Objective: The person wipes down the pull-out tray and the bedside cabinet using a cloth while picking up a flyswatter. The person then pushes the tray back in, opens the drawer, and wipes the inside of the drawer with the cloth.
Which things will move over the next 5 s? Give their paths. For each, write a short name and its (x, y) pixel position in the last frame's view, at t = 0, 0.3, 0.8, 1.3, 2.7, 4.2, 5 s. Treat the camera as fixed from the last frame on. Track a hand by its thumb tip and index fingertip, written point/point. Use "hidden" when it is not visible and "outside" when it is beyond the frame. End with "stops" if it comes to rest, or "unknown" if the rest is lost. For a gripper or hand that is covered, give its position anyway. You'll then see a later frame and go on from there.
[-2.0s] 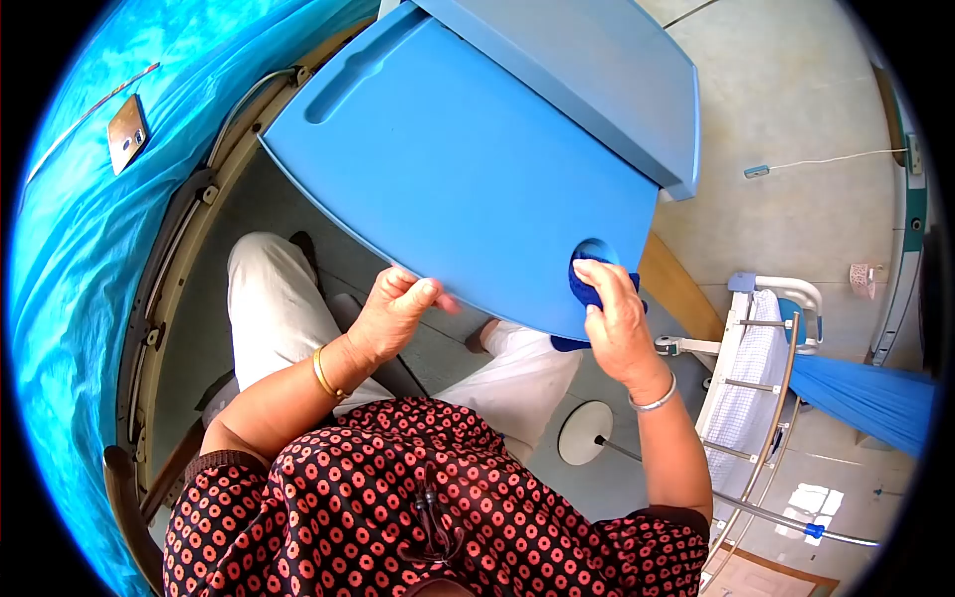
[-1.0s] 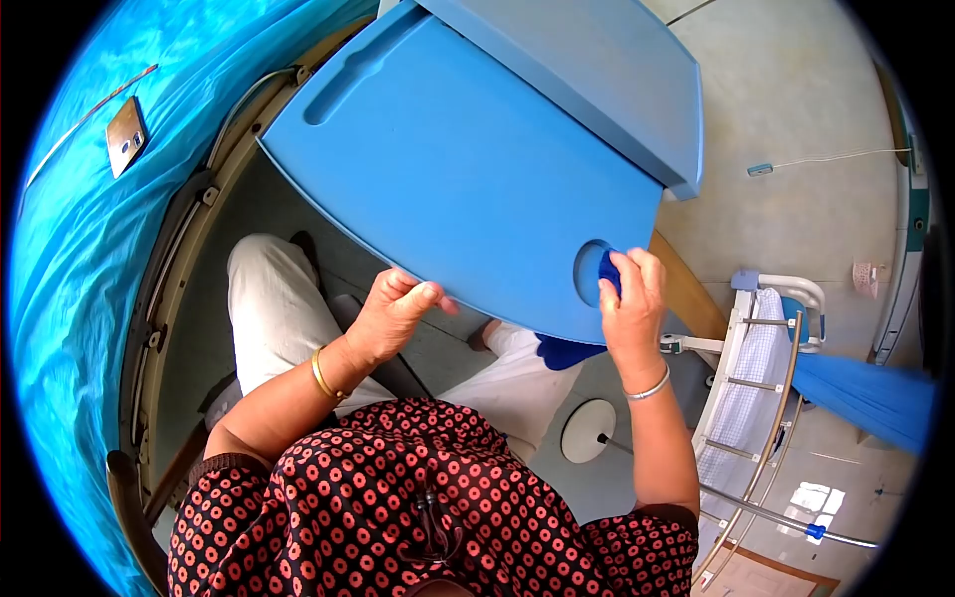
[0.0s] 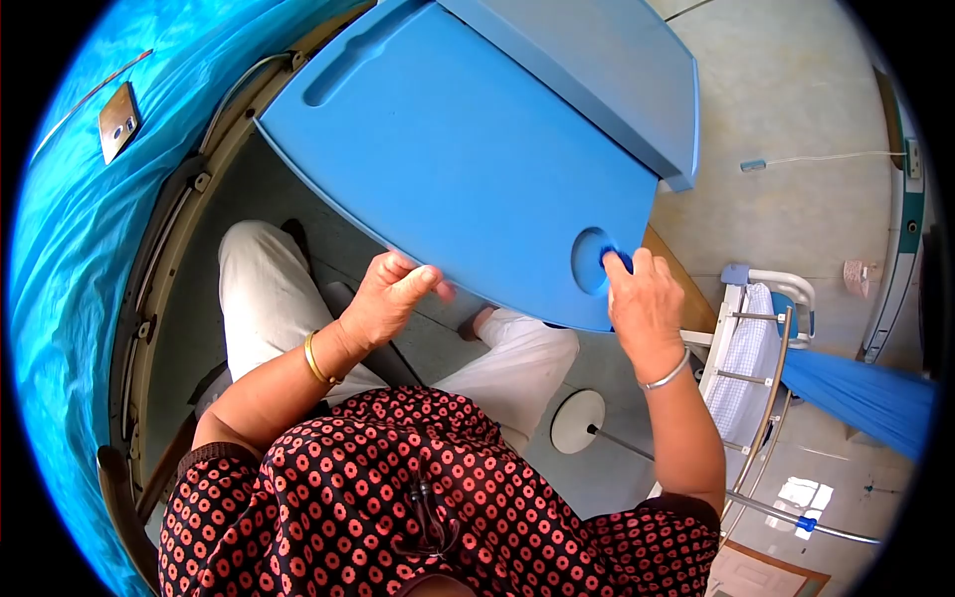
dark blue cloth: (615, 261) (658, 346) (580, 220) (674, 291) (619, 267) (571, 292) (546, 331)
left hand: (435, 269)/(449, 285) (436, 269)/(448, 290) (436, 274)/(445, 293) (438, 272)/(451, 283) (402, 281)/(406, 237) (432, 265)/(448, 284) (437, 263)/(454, 276)
right hand: (622, 279)/(617, 260) (732, 289)/(734, 267) (593, 235)/(591, 216) (703, 261)/(708, 249) (593, 302)/(613, 231) (580, 295)/(578, 250) (581, 292)/(581, 246)

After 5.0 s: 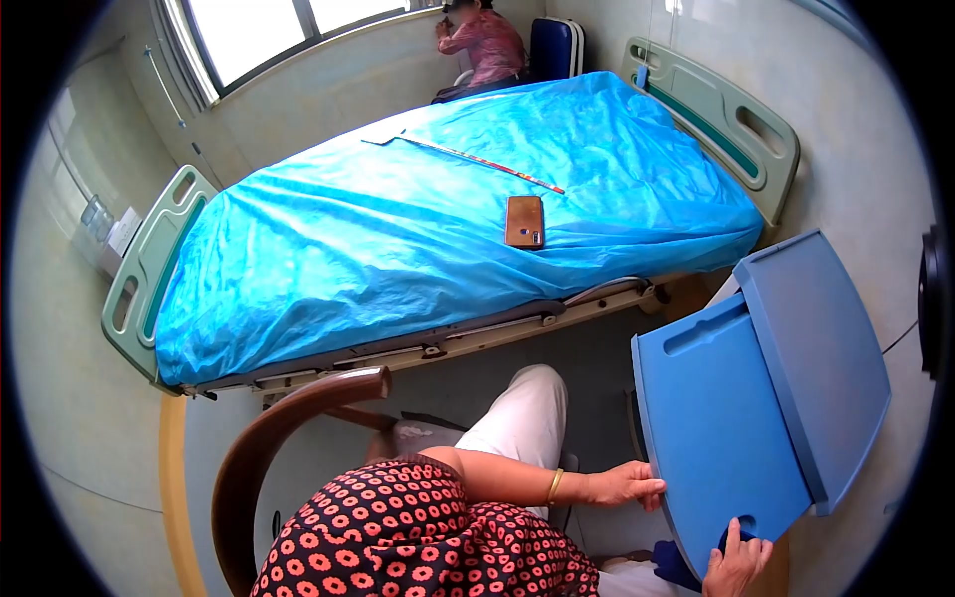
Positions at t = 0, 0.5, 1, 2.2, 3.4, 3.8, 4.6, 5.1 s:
dark blue cloth: (680, 563) (687, 558) (710, 556) (742, 541) (741, 553) (825, 571) (712, 526) (720, 525)
right hand: (719, 549)/(739, 519) (719, 569)/(746, 539) (718, 556)/(755, 524) (721, 553)/(756, 530) (737, 565)/(741, 550) unknown

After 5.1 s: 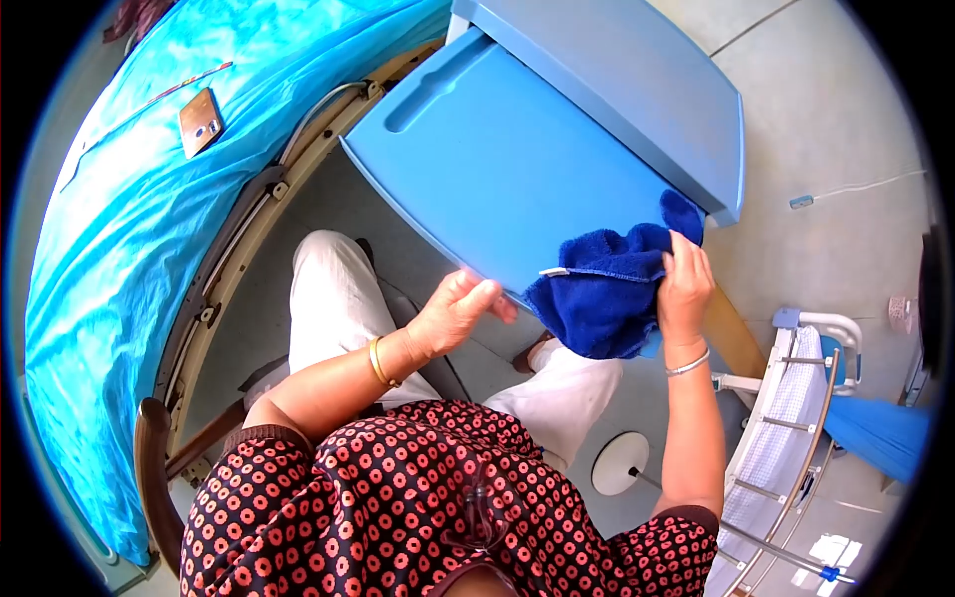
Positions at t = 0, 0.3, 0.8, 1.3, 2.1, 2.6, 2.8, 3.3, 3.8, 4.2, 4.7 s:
dark blue cloth: (609, 287) (518, 250) (488, 188) (423, 226) (451, 193) (453, 188) (452, 193) (446, 190) (428, 52) (430, 92) (488, 172)
left hand: (495, 284)/(513, 301) (494, 282)/(512, 295) (503, 295)/(512, 308) (498, 313)/(504, 313) (448, 139)/(418, 74) (438, 124)/(407, 97) (440, 133)/(405, 94) (447, 113)/(419, 83) outside (531, 129)/(511, 116) (494, 133)/(505, 144)
right hand: (664, 260)/(664, 234) (517, 241)/(509, 201) (485, 76)/(489, 61) (387, 153)/(379, 132) (654, 237)/(667, 212) (675, 265)/(670, 253) stops

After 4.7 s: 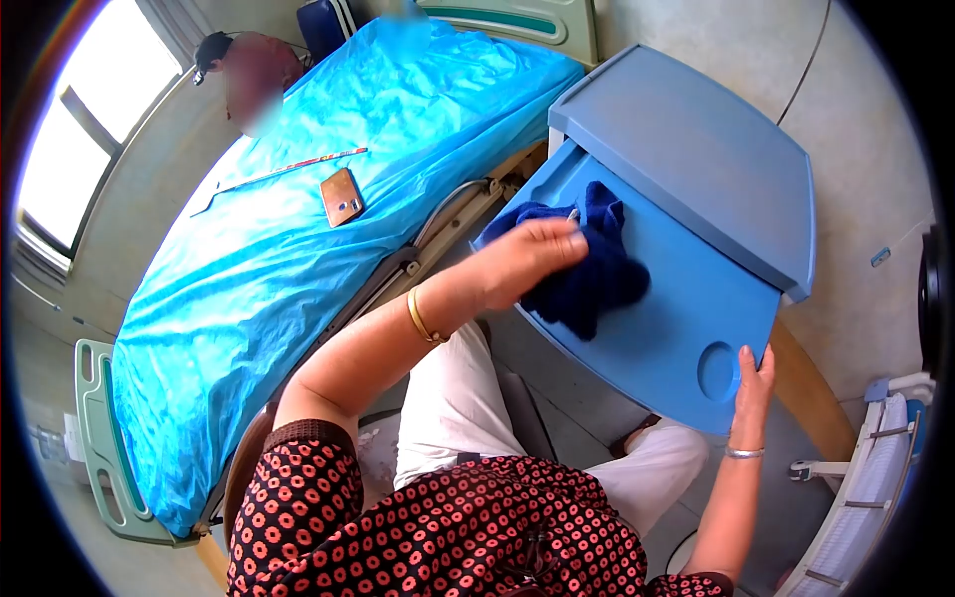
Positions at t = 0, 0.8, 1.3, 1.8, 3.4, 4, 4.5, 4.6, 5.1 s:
dark blue cloth: (582, 269) (553, 249) (558, 245) (558, 245) (558, 245) (535, 227) (622, 303) (625, 304) (625, 278)
red-handled flyswatter: (279, 172) (279, 172) (279, 172) (281, 169) (784, 338) (774, 382) (735, 377) (739, 383) (695, 409)
left hand: (580, 240)/(591, 248) (599, 248)/(599, 207) (385, 158)/(385, 161) (364, 151)/(366, 151) outside (608, 264)/(604, 241) (647, 308)/(654, 286) (611, 272)/(620, 252) (649, 175)/(647, 163)
right hand: (745, 346)/(753, 332) (748, 349)/(759, 330) (750, 347)/(756, 337) (754, 350)/(764, 348) (769, 532)/(816, 537) (745, 476)/(765, 442) (748, 487)/(762, 447) (746, 493)/(760, 451) (720, 507)/(732, 466)

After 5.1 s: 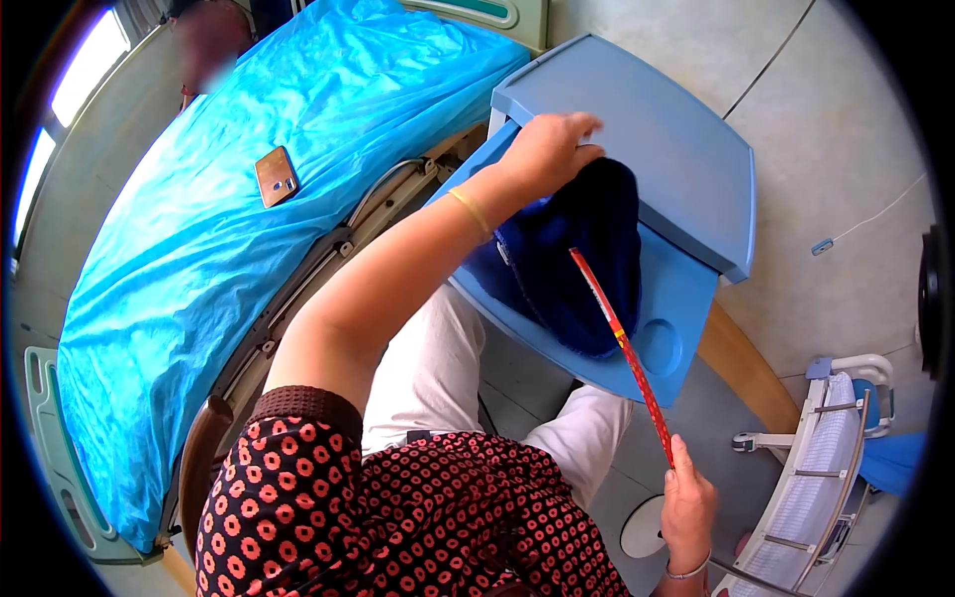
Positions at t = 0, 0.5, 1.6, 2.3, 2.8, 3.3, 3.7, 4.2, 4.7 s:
dark blue cloth: (564, 257) (560, 274) (518, 220) (516, 215) (519, 213) (516, 211) (525, 228) (527, 223) (504, 193)
red-handled flyswatter: (642, 381) (649, 346) (605, 290) (571, 305) (580, 270) (587, 266) (587, 305) (586, 302) (572, 265)
left hand: (593, 158)/(591, 146) (538, 253)/(533, 236) (599, 250)/(589, 240) (599, 283)/(587, 264) (599, 269)/(589, 257) (602, 274)/(595, 258) (600, 312)/(594, 298) (601, 306)/(595, 297) (589, 250)/(584, 242)
right hand: (673, 474)/(681, 435) (679, 407)/(683, 362) (650, 329)/(649, 296) (622, 387)/(616, 352) (628, 370)/(624, 338) (641, 376)/(631, 340) (636, 428)/(626, 395) (636, 427)/(630, 386) (628, 355)/(621, 326)

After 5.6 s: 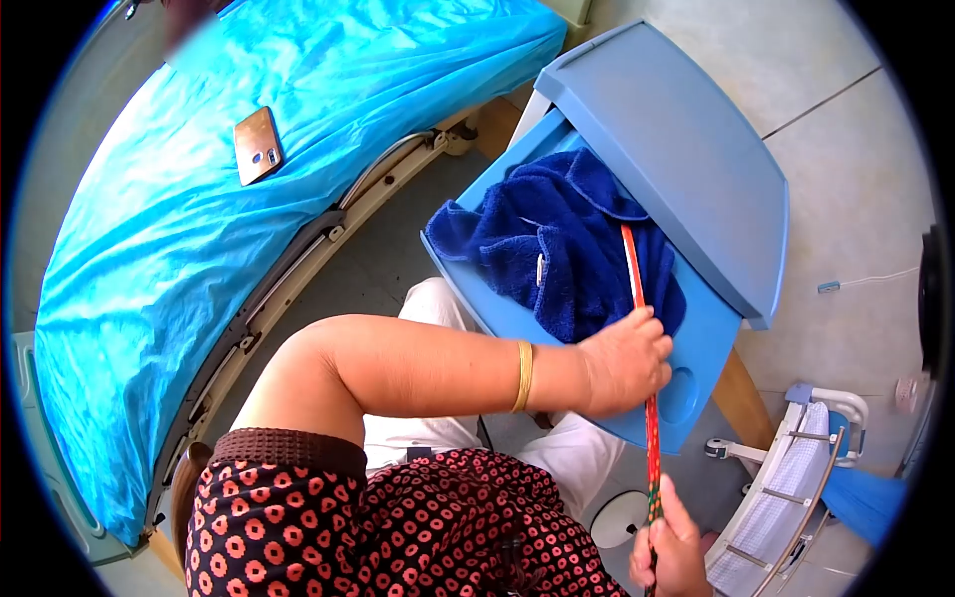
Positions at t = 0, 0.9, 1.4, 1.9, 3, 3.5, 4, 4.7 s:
dark blue cloth: (555, 243) (550, 218) (554, 212) (588, 242) (617, 249) (661, 303) (639, 281) (649, 288)
red-handled flyswatter: (652, 425) (667, 398) (649, 397) (656, 433) (657, 391) (695, 483) (702, 447) (696, 480)
left hand: (641, 381)/(639, 372) (644, 299)/(644, 292) (635, 305)/(636, 297) (669, 359)/(671, 297) (657, 311)/(662, 266) (713, 427)/(719, 388) (713, 388)/(726, 342) (694, 430)/(710, 402)
right hand: (659, 511)/(658, 471) (676, 434)/(669, 394) (656, 437)/(653, 395) (659, 456)/(658, 416) (667, 418)/(665, 376) (694, 512)/(699, 481) (706, 467)/(708, 435) (683, 534)/(692, 498)

